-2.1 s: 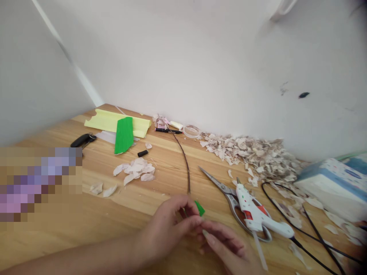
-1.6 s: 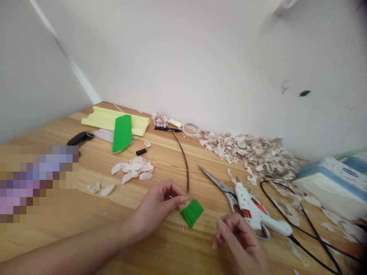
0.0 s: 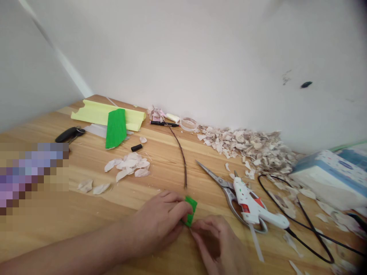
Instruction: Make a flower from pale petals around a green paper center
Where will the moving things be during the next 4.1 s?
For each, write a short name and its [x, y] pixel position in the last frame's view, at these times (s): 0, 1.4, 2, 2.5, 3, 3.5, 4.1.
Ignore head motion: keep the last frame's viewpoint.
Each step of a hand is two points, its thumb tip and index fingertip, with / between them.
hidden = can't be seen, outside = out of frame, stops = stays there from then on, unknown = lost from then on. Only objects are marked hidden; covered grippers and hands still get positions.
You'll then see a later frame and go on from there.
left hand: [178, 220]/[189, 220] [175, 225]/[188, 219] [179, 218]/[190, 214] [179, 218]/[193, 213] [177, 218]/[191, 210] [178, 220]/[194, 208] [178, 221]/[193, 208]
right hand: [198, 230]/[198, 226] [198, 226]/[202, 221] [197, 218]/[204, 213] [196, 214]/[202, 214] [196, 224]/[195, 223] [196, 223]/[196, 225] [197, 222]/[205, 219]

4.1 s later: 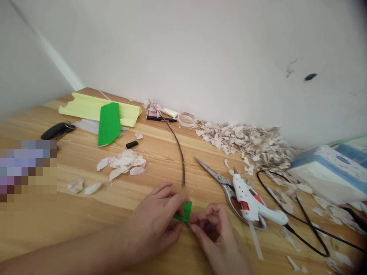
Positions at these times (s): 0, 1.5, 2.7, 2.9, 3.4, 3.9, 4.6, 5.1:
left hand: [175, 221]/[191, 207] [174, 219]/[187, 213] [175, 219]/[190, 209] [175, 221]/[191, 210] [175, 218]/[190, 209] [176, 216]/[190, 210] [176, 214]/[189, 213] [180, 212]/[192, 212]
right hand: [195, 221]/[204, 218] [197, 218]/[200, 220] [194, 223]/[196, 224] [195, 222]/[197, 226] [195, 217]/[204, 217] [195, 215]/[207, 217] [194, 211]/[205, 211] [196, 212]/[205, 215]

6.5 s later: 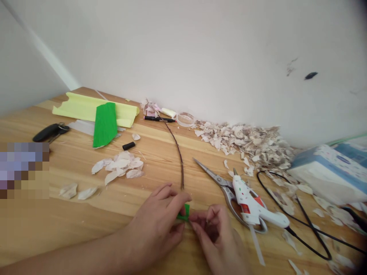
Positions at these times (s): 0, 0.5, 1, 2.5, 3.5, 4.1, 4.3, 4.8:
small green crepe paper piece: [185, 213] [184, 220] [185, 221] [184, 217] [188, 225] [188, 222] stops
left hand: [175, 220]/[192, 207] [174, 224]/[191, 209] [176, 221]/[192, 212] [175, 221]/[191, 211] [178, 224]/[195, 224] [178, 219]/[193, 218] [178, 221]/[194, 218] [178, 220]/[193, 214]
right hand: [196, 220]/[205, 223] [195, 223]/[206, 223] [197, 220]/[205, 223] [198, 223]/[202, 226] [198, 225]/[204, 224] [199, 224]/[202, 224] [197, 225]/[198, 227] [198, 219]/[205, 221]

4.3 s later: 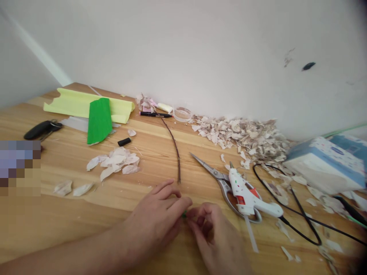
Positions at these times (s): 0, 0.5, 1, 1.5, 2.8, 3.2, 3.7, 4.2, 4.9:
small green crepe paper piece: [184, 215] [184, 213] [184, 214] [190, 185] [180, 183] [200, 171] [185, 166] [180, 166] [174, 170]
left hand: [174, 214]/[190, 211] [174, 213]/[189, 207] [175, 213]/[190, 203] [180, 193]/[172, 181] [164, 183]/[168, 157] [174, 169]/[180, 170] [178, 178]/[177, 180] [174, 179]/[168, 181] [178, 182]/[177, 185]
right hand: [193, 217]/[194, 219] [194, 211]/[201, 213] [193, 215]/[196, 217] [201, 195]/[216, 196] [172, 184]/[185, 168] [203, 165]/[203, 163] [185, 160]/[190, 158] [175, 164]/[186, 157] [170, 168]/[180, 158]

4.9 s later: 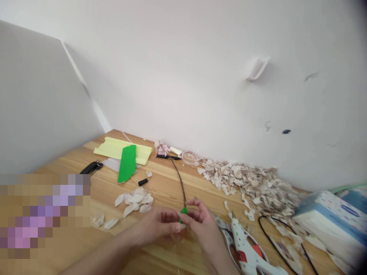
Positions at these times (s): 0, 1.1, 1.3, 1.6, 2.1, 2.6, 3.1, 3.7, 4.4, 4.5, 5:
small green crepe paper piece: [183, 215] [189, 229] [187, 233] [187, 233] [188, 237] [186, 232] [178, 218] [180, 224] stops
white hot glue gun: [249, 253] [249, 253] [249, 253] [249, 253] [249, 253] [249, 253] [249, 253] [245, 249] [240, 207] [229, 202] [215, 196]
left hand: [185, 227]/[185, 229] [189, 247]/[187, 248] [185, 243]/[184, 249] [185, 235]/[185, 247] [186, 239]/[190, 244] [184, 235]/[191, 244] [181, 223]/[185, 231] [183, 230]/[181, 237] [182, 230]/[182, 238] [181, 227]/[183, 235] [180, 227]/[182, 236]
right hand: [180, 214]/[188, 204] [184, 234]/[187, 215] [183, 239]/[186, 218] [184, 236]/[186, 219] [187, 236]/[188, 220] [183, 235]/[188, 217] [219, 235]/[221, 218] outside/[247, 244] [249, 217]/[241, 203] [234, 206]/[229, 197] [215, 196]/[214, 189]

